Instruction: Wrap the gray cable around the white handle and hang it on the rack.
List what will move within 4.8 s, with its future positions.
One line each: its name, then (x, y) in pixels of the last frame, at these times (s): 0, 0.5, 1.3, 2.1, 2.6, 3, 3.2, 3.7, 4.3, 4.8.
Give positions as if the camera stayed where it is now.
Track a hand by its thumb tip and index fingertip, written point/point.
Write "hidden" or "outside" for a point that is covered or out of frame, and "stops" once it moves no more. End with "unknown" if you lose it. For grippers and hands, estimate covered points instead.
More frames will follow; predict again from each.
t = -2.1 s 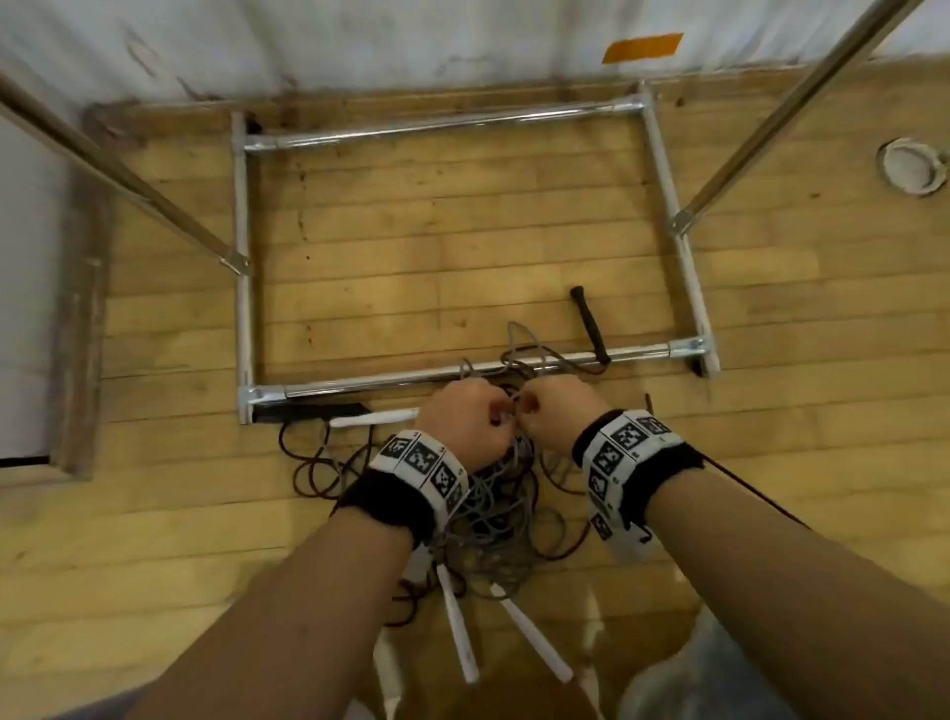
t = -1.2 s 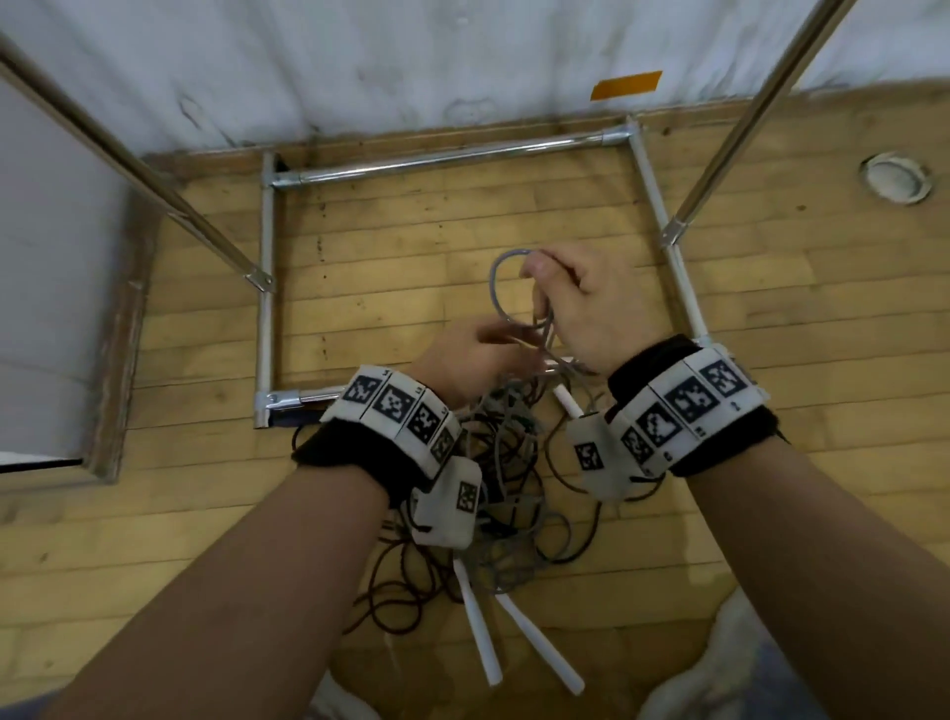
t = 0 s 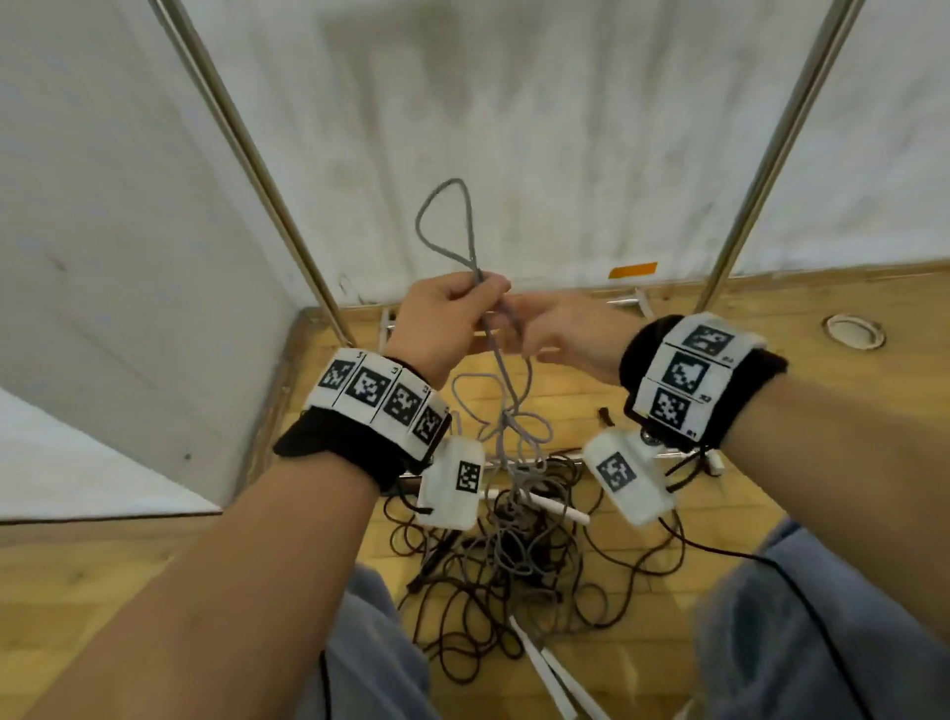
gray jump rope with white handles: (502, 364) (525, 360) (554, 340) (496, 356) (510, 360) (545, 372) (573, 373) (567, 342) (518, 348) (560, 347)
left hand: (501, 283)/(512, 294) (480, 247)/(490, 258) (558, 373)/(560, 401) (471, 252)/(489, 277) (394, 238)/(415, 253) (566, 347)/(569, 345) (567, 347)/(577, 354) (558, 360)/(574, 338) (479, 261)/(498, 287) (470, 265)/(482, 317)
right hand: (514, 348)/(488, 302) (514, 363)/(520, 387) (630, 162)/(608, 192) (488, 377)/(489, 357) (510, 393)/(526, 420) (555, 269)/(552, 311) (561, 254)/(566, 298) (574, 226)/(562, 267) (512, 395)/(531, 420) (568, 310)/(567, 341)

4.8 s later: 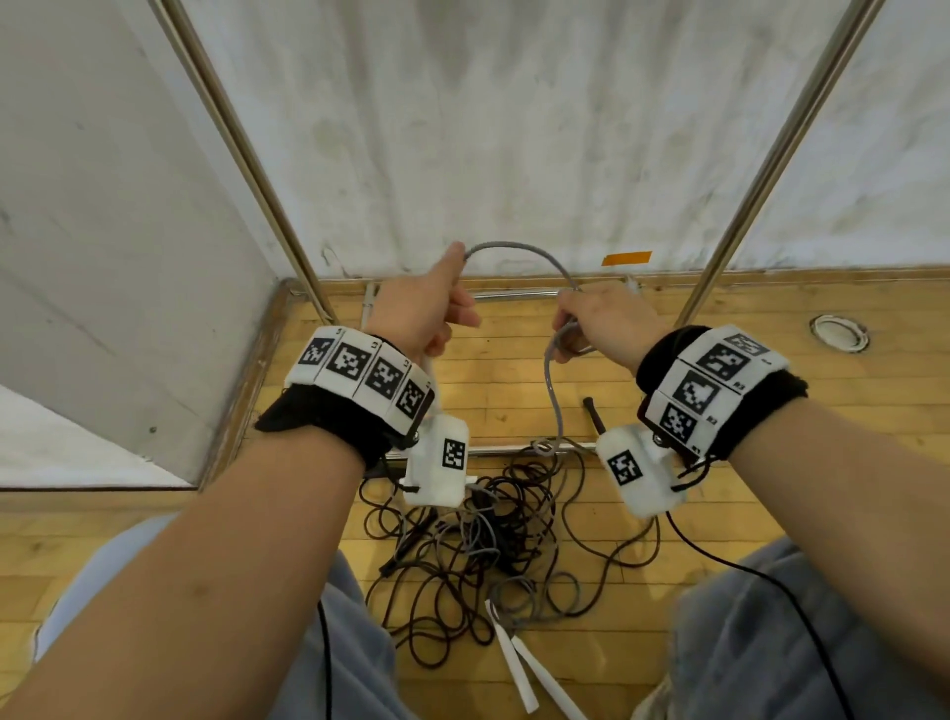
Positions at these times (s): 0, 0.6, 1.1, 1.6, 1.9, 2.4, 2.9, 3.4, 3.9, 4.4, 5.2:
gray jump rope with white handles: (549, 334) (529, 348) (490, 302) (530, 365) (517, 341) (538, 364) (516, 354) (496, 346) (520, 368) (509, 365) (544, 374)
left hand: (458, 240)/(468, 298) (531, 288)/(537, 312) (338, 242)/(361, 241) (537, 279)/(524, 324) (485, 274)/(493, 301) (534, 346)/(535, 344) (506, 276)/(519, 313) (453, 217)/(478, 248) (550, 365)/(548, 384) (502, 249)/(515, 303) (528, 298)/(536, 334)
right hand: (560, 295)/(557, 328) (515, 339)/(522, 364) (562, 369)/(561, 376) (529, 338)/(532, 345) (522, 334)/(528, 350) (567, 263)/(566, 292) (546, 329)/(524, 315) (501, 382)/(506, 406) (601, 212)/(591, 237) (518, 364)/(504, 356) (558, 260)/(550, 283)

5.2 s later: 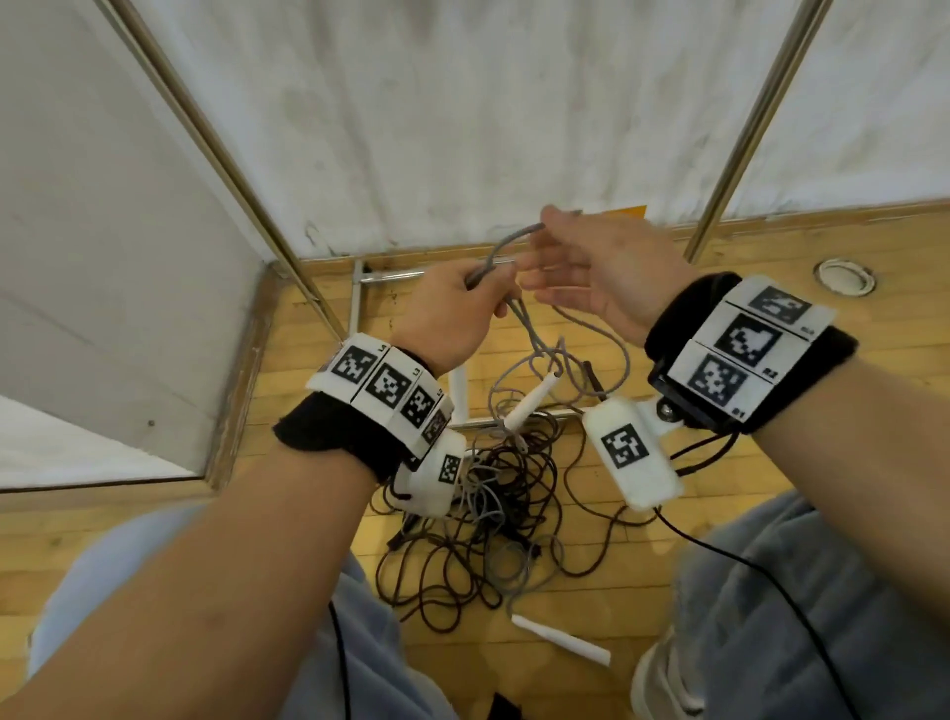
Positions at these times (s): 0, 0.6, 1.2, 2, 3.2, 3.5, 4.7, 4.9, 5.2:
gray jump rope with white handles: (527, 341) (518, 328) (507, 334) (505, 316) (576, 231) (540, 213) (483, 217) (459, 223) (458, 230)
left hand: (507, 262)/(517, 300) (516, 343)/(519, 315) (494, 305)/(501, 313) (495, 304)/(481, 322) (531, 262)/(522, 245) (504, 230)/(511, 234) (471, 213)/(467, 225) (458, 208)/(463, 221) (462, 208)/(479, 214)
right hand: (533, 218)/(527, 245) (527, 266)/(529, 284) (500, 250)/(520, 319) (504, 256)/(524, 294) (648, 84)/(644, 135) (567, 158)/(553, 204) (516, 272)/(512, 283) (503, 287)/(510, 304) (463, 329)/(487, 353)

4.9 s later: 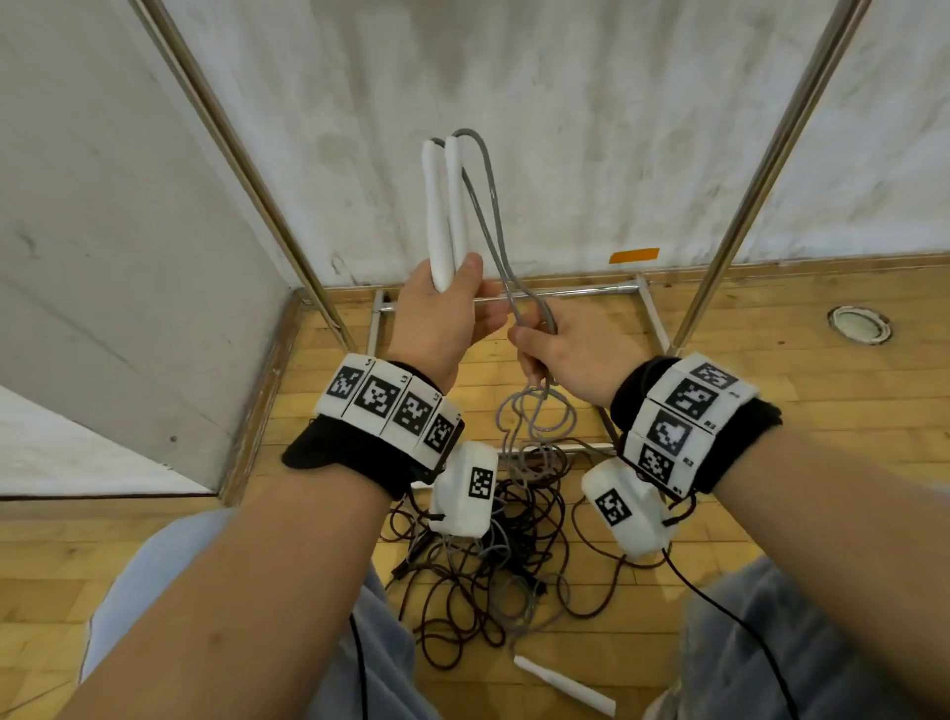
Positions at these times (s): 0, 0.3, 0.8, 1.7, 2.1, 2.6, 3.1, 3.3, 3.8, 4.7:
gray jump rope with white handles: (475, 267) (474, 273) (408, 263) (455, 302) (516, 344) (546, 311) (483, 260) (461, 258) (510, 303) (540, 346)
left hand: (475, 253)/(479, 265) (479, 254)/(494, 259) (409, 235)/(419, 236) (429, 286)/(410, 306) (493, 378)/(477, 382) (484, 358)/(496, 352) (477, 295)/(464, 269) (453, 278)/(438, 261) (483, 332)/(469, 308) (501, 370)/(491, 359)
right hand: (513, 327)/(520, 343) (474, 364)/(496, 388) (477, 339)/(512, 365) (534, 291)/(539, 308) (541, 258)/(538, 273) (581, 273)/(564, 282) (505, 319)/(517, 367) (481, 329)/(487, 336) (480, 330)/(487, 371) (540, 275)/(586, 301)

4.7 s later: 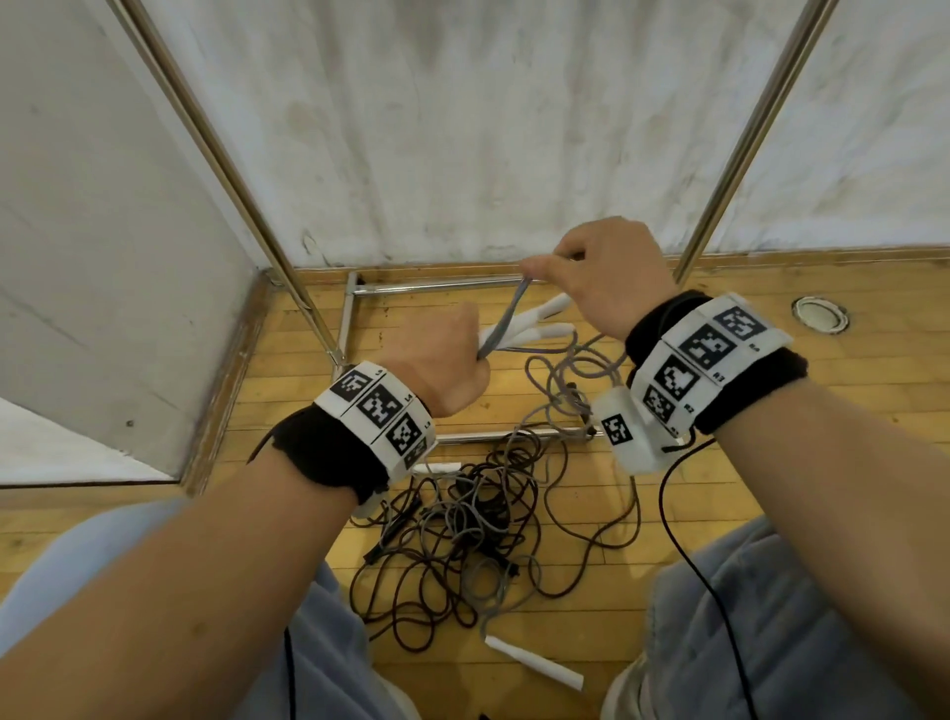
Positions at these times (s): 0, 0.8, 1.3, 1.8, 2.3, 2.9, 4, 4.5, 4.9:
gray jump rope with white handles: (517, 327) (486, 248) (495, 242) (435, 236) (498, 285) (503, 320) (472, 260) (463, 241) (447, 222)
left hand: (477, 351)/(467, 340) (482, 282)/(460, 260) (489, 281)/(473, 271) (431, 269)/(419, 245) (474, 311)/(453, 299) (469, 349)/(459, 340) (467, 290)/(445, 270) (455, 254)/(434, 265) (446, 222)/(426, 231)
right hand: (518, 252)/(564, 281) (498, 285)/(493, 315) (484, 324)/(487, 342) (485, 287)/(493, 322) (466, 299)/(481, 348) (532, 248)/(551, 283) (474, 296)/(504, 358) (475, 308)/(485, 334) (486, 287)/(484, 302)

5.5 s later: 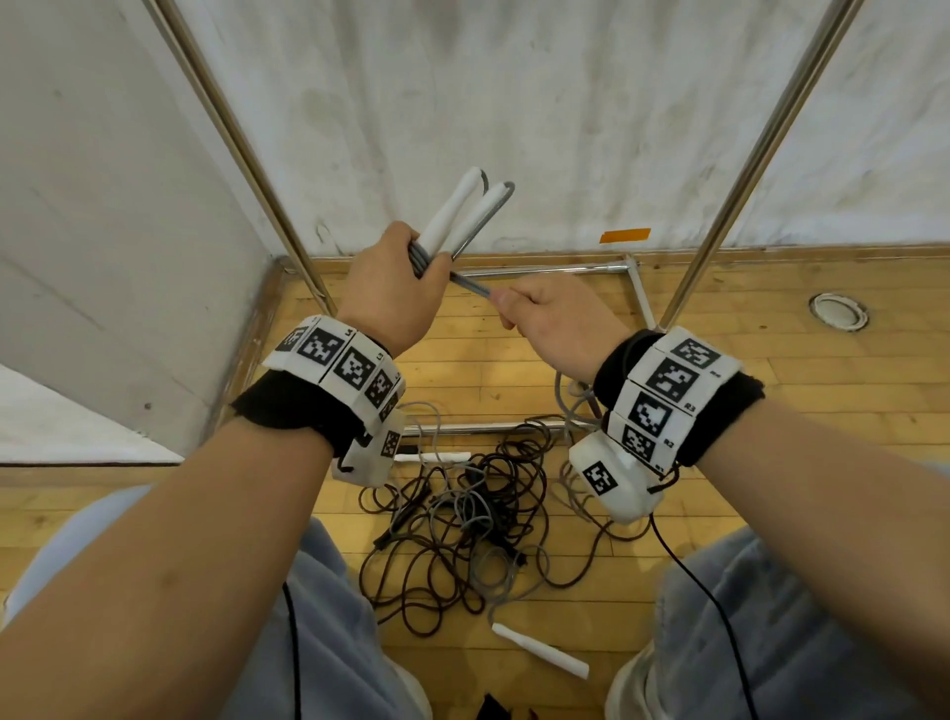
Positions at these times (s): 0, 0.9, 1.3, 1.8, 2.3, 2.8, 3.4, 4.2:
gray jump rope with white handles: (450, 245) (492, 313) (522, 335) (539, 276) (530, 229) (509, 209) (478, 216) (516, 328)
left hand: (443, 246)/(418, 245) (474, 329)/(457, 324) (500, 354)/(489, 351) (527, 302)/(506, 278) (516, 234)/(508, 213) (497, 207)/(482, 218) (466, 213)/(450, 217) (512, 351)/(509, 324)
right hand: (489, 285)/(509, 330) (519, 273)/(527, 317) (547, 261)/(568, 303) (528, 301)/(547, 324) (522, 245)/(523, 295) (522, 270)/(515, 269) (500, 281)/(501, 313) (514, 291)/(529, 314)

